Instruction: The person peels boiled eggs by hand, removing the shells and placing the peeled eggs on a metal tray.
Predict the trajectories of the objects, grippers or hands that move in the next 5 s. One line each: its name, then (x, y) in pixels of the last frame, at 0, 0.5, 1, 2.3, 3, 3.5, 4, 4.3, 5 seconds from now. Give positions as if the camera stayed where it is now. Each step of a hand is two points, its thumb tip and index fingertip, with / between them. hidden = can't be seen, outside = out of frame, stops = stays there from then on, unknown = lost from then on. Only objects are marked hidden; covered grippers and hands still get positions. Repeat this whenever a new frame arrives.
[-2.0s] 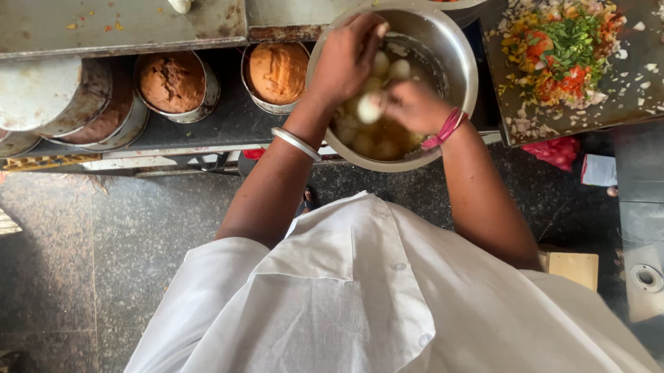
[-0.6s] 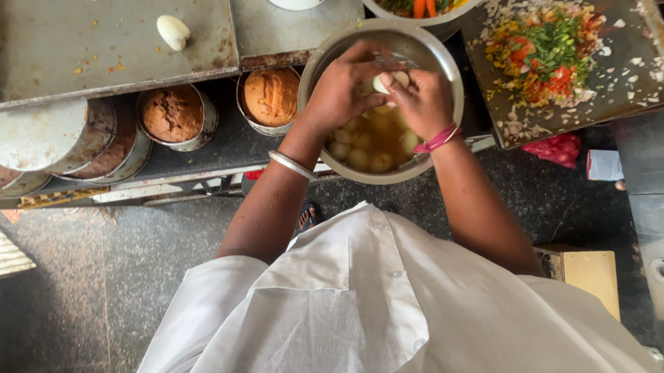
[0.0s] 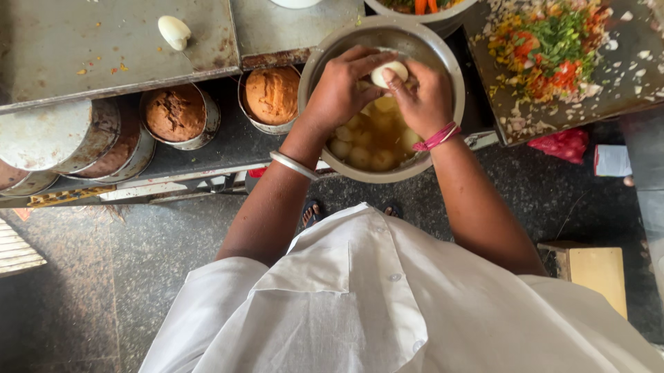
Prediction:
left hand: (389, 95)/(397, 49) (391, 85)/(388, 38) (392, 92)/(390, 34) (389, 95)/(381, 57) (391, 95)/(371, 61) (388, 91)/(387, 48) (387, 96)/(384, 56) stops
right hand: (385, 71)/(387, 69) (404, 61)/(397, 60) (390, 67)/(394, 44) (395, 68)/(392, 58) (384, 70)/(386, 60) (396, 68)/(396, 52) (408, 59)/(403, 55) (393, 71)/(398, 59) (385, 71)/(389, 55)

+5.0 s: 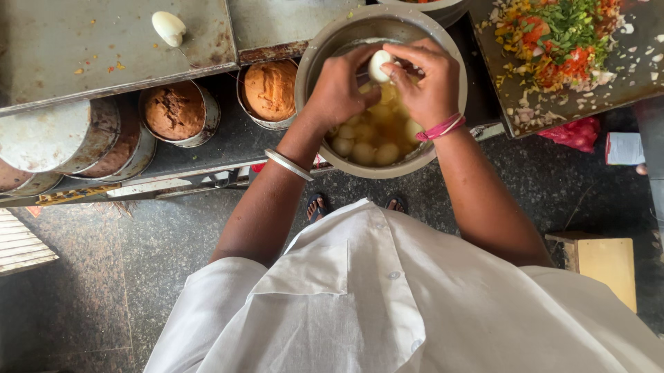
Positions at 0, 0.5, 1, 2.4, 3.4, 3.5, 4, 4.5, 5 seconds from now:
white boiled egg: (381, 65) (379, 68) (372, 68) (370, 75) (372, 76) (369, 71) (373, 76) (373, 80) (368, 77)
left hand: (381, 90)/(381, 47) (387, 88)/(382, 49) (379, 87)/(383, 49) (380, 94)/(378, 58) (383, 98)/(378, 61) (380, 96)/(377, 57) (385, 99)/(379, 61) (381, 99)/(379, 64) (383, 91)/(371, 56)
right hand: (383, 65)/(387, 48) (395, 55)/(393, 48) (401, 54)/(398, 47) (374, 75)/(379, 62) (391, 62)/(391, 61) (405, 51)/(403, 50) (390, 60)/(388, 59) (383, 71)/(385, 66) (374, 77)/(381, 61)

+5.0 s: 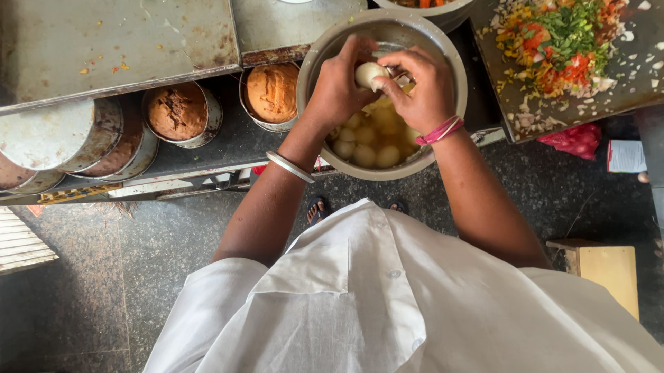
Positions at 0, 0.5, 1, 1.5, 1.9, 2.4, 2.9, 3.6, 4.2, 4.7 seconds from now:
white boiled egg: (370, 76) (372, 74) (370, 70) (369, 66) (372, 72) (368, 73) hidden hidden (309, 37) (131, 34)
left hand: (385, 89)/(374, 55) (383, 97)/(381, 58) (384, 95)/(381, 57) (383, 90)/(380, 56) (384, 87)/(370, 55) (378, 87)/(368, 55) (358, 133)/(369, 120) (360, 111)/(362, 101) (362, 109)/(360, 104) (356, 103)/(354, 99)
right hand: (377, 76)/(383, 59) (404, 58)/(399, 52) (402, 53)/(397, 52) (406, 50)/(397, 48) (384, 65)/(386, 61) (386, 71)/(384, 61) (395, 134)/(400, 129) (399, 115)/(391, 86) (316, 9)/(300, 24) outside

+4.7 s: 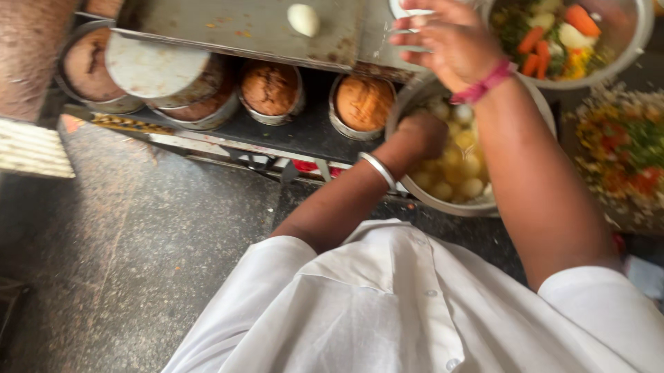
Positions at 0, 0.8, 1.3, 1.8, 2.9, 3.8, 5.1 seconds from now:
white boiled egg: hidden (459, 167) (462, 151) (483, 134) (488, 128) (483, 123) hidden
left hand: (436, 148)/(433, 143) (434, 143)/(433, 136) (451, 144)/(449, 121) (481, 153)/(503, 116) (486, 152)/(503, 109) (482, 143)/(490, 106) (427, 148)/(427, 137)
right hand: (419, 28)/(411, 12) (465, 183)/(466, 161) (467, 153)/(463, 141) (509, 120)/(475, 136) (506, 119)/(488, 129) (507, 121)/(504, 127) (465, 187)/(463, 177)

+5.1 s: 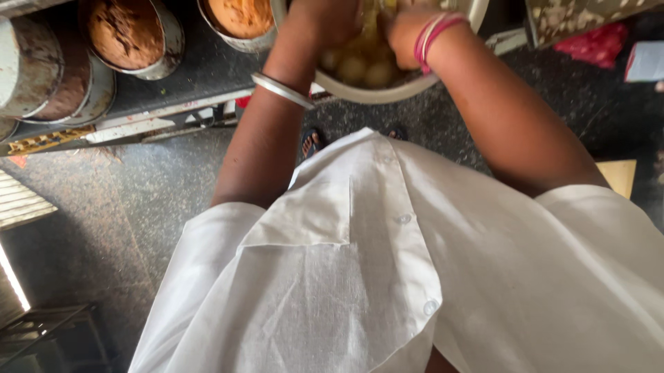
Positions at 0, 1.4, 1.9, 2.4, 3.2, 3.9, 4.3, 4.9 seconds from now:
white boiled egg: hidden hidden hidden (374, 36) outside outside outside outside
left hand: (344, 26)/(341, 11) (363, 27)/(355, 17) (341, 7)/(342, 4) outside outside outside outside outside
right hand: (403, 53)/(399, 42) outside (384, 38)/(398, 40) (377, 51)/(390, 14) outside outside outside outside

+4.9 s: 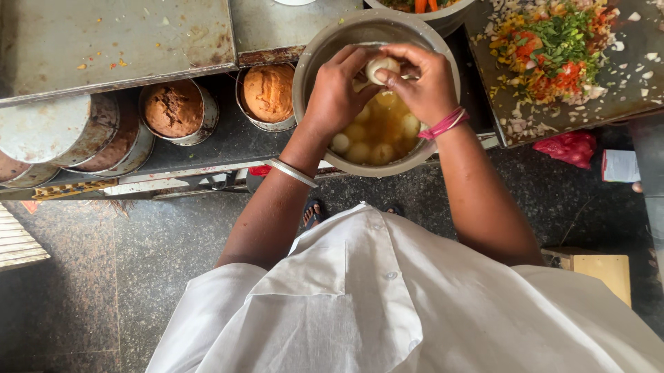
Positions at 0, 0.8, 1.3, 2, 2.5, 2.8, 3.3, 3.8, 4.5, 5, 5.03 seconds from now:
left hand: (386, 87)/(381, 50) (385, 84)/(373, 52) (392, 92)/(373, 59) (391, 94)/(369, 62) (392, 98)/(382, 62) (385, 96)/(376, 65) (388, 93)/(373, 63) (381, 87)/(374, 58) (386, 88)/(374, 57) (390, 96)/(384, 54) (390, 95)/(384, 53)
right hand: (380, 69)/(385, 50) (403, 46)/(397, 45) (406, 53)/(399, 49) (401, 53)/(394, 52) (401, 58)/(393, 53) (387, 66)/(387, 64) (401, 57)/(393, 61) (388, 67)/(384, 59) (376, 77)/(378, 56) (408, 50)/(404, 48) (408, 51)/(402, 49)

